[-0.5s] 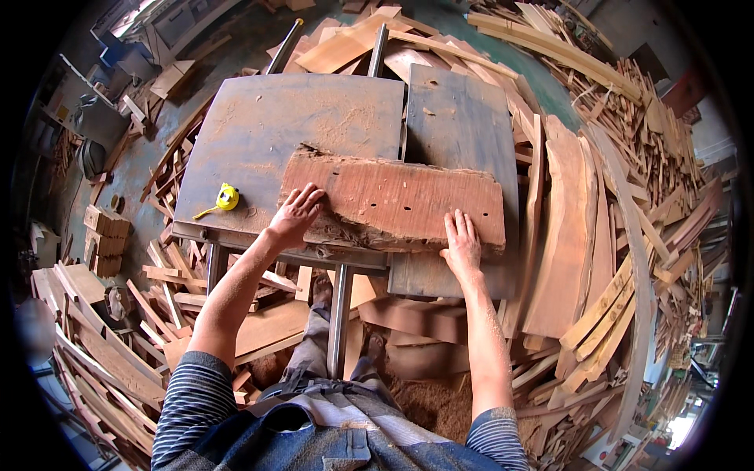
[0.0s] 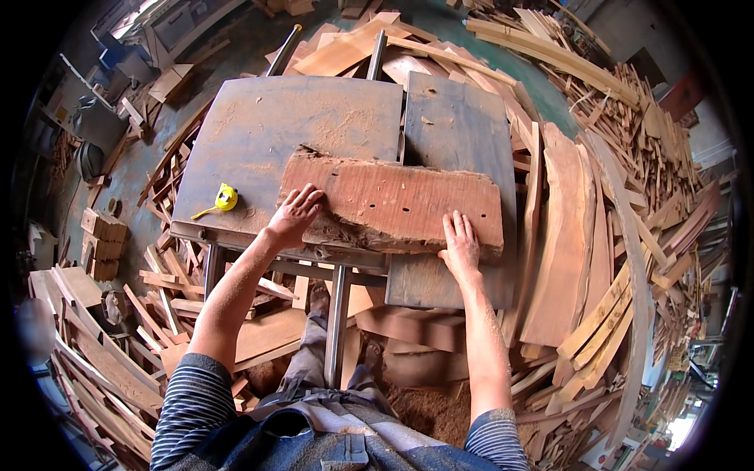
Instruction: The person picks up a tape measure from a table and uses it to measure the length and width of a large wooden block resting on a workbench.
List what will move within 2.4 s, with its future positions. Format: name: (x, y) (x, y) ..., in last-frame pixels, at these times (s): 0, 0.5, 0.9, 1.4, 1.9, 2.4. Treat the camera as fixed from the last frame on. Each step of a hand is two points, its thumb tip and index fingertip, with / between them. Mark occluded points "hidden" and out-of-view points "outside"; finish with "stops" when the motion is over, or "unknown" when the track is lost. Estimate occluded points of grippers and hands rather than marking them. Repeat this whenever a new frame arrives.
large reddish wooden slab: (391, 204) (391, 196) (392, 191) (393, 184) (395, 176) (395, 169)
grey sliding saw tabletop: (292, 148) (293, 143) (296, 138) (297, 133) (301, 126) (304, 121)
left hand: (300, 239)/(319, 204) (302, 233)/(320, 197) (304, 226)/(321, 190) (305, 219)/(323, 183) (307, 209)/(327, 174) (308, 202)/(328, 166)
right hand: (444, 253)/(448, 217) (444, 245)/(448, 209) (445, 238)/(449, 202) (446, 231)/(449, 195) (448, 221)/(450, 186) (449, 213)/(451, 178)

